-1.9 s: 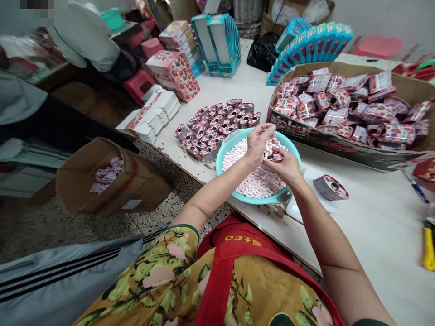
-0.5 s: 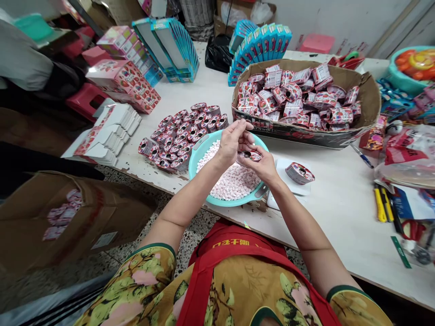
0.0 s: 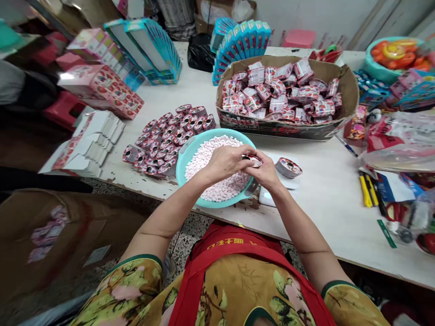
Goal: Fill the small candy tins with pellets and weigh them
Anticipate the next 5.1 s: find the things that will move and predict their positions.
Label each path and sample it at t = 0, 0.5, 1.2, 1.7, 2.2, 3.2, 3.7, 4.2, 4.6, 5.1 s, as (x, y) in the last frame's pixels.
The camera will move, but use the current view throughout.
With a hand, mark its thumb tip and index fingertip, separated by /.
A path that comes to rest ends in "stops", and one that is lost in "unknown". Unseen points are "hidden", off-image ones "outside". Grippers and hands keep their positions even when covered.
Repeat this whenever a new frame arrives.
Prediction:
oval strawberry candy tin: (289, 168) (294, 162) (239, 151) (242, 156) (307, 194) (325, 211) (323, 209) (298, 179) (285, 170) (285, 170)
oval strawberry candy tin: (251, 162) (322, 179) (290, 170) (290, 170) (290, 170) (290, 170) (290, 170) (280, 131) (205, 122) (207, 123)
left hand: (253, 159)/(252, 155) (294, 166)/(297, 161) (236, 135)/(243, 142) (236, 131)/(237, 136) (278, 168)/(275, 166) (280, 141)/(275, 142) (290, 156)/(283, 161) (263, 127)/(262, 128) (200, 124)/(197, 127) (201, 132)/(196, 133)
right hand: (238, 166)/(243, 156) (312, 180)/(323, 172) (243, 146)/(247, 136) (237, 165)/(245, 150) (295, 198)/(304, 190) (312, 213)/(321, 206) (309, 210)/(318, 204) (289, 183)/(299, 177) (301, 169)/(309, 163) (309, 170)/(313, 167)

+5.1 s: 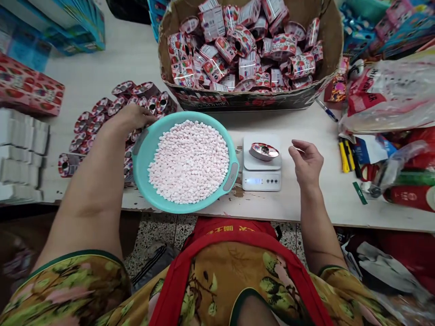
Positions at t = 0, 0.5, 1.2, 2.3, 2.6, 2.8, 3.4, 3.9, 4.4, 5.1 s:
oval strawberry candy tin: (264, 152) (264, 152) (220, 136) (267, 151) (267, 151) (267, 151) (267, 151) (264, 139) (202, 159) (110, 197)
right hand: (290, 147)/(294, 142) (269, 162)/(280, 148) (214, 142)/(224, 129) (301, 149)/(296, 149) (298, 160)/(298, 157) (296, 161)/(297, 159) (293, 159)/(296, 154) (258, 143)/(269, 130) (200, 165)/(205, 148) (208, 80)/(213, 68)

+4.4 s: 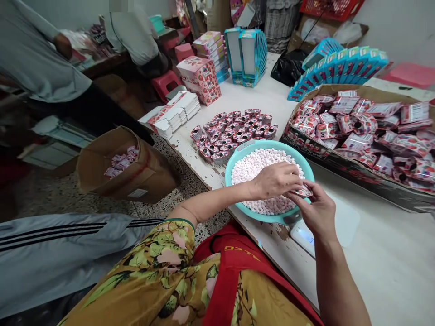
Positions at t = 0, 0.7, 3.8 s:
oval strawberry candy tin: (301, 190) (211, 168) (219, 158)
left hand: (304, 186)/(301, 184) (211, 169)/(214, 160) (302, 143)/(291, 151)
right hand: (288, 191)/(296, 182) (337, 145)/(343, 139) unknown

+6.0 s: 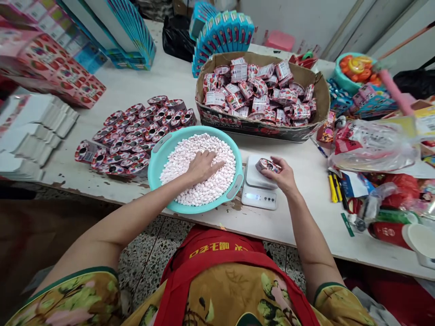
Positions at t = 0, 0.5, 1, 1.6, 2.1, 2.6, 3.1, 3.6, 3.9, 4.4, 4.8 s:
oval strawberry candy tin: (268, 168) (267, 167) (267, 167) (267, 167) (267, 167) (267, 167) (267, 167) (267, 167) (267, 167) (210, 141) (211, 151)
oval strawberry candy tin: hidden hidden (271, 98) (207, 157) (207, 154) (208, 155) (210, 155) (215, 156) (303, 164) (285, 165) (269, 167)
left hand: (223, 162)/(216, 158) (209, 151)/(206, 153) (189, 132)/(198, 141) (177, 109)/(192, 119) (186, 113)/(192, 128) (200, 117)/(199, 130) (204, 116)/(206, 127) (198, 118)/(200, 121) (257, 164)/(264, 155) (210, 127)/(215, 130) (204, 127)/(211, 134)

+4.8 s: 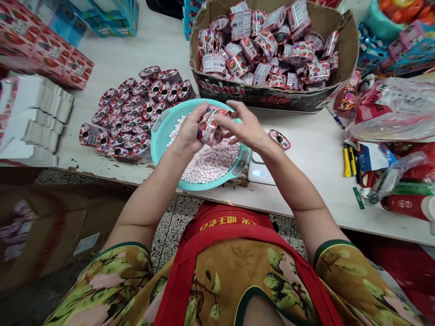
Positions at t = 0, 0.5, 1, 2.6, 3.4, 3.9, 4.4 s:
oval strawberry candy tin: (213, 126) (222, 128) (299, 161) (268, 146) stops
oval strawberry candy tin: hidden hidden hidden hidden (305, 150) (266, 133) (254, 111)
left hand: (204, 97)/(213, 107) (214, 106)/(216, 108) (237, 132)/(244, 124) (204, 98)/(205, 98) (226, 121)/(224, 121) (215, 140)/(210, 141) (191, 119)/(195, 126)
right hand: (216, 114)/(224, 108) (220, 144)/(225, 130) (284, 169)/(295, 155) (259, 62)/(257, 51) (305, 148)/(304, 138) (264, 139)/(266, 131) (248, 120)/(260, 101)

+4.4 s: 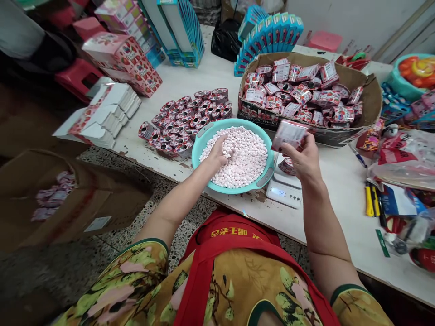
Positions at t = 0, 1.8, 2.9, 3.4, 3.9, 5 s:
oval strawberry candy tin: (287, 167) (287, 167) (287, 167) (266, 132) (253, 144) (314, 181)
oval strawberry candy tin: (290, 137) hidden (313, 162) (301, 167) (306, 163) (306, 163)
left hand: (230, 133)/(230, 139) (242, 100)/(247, 119) (281, 138)/(281, 136) (273, 126)/(274, 120) unknown

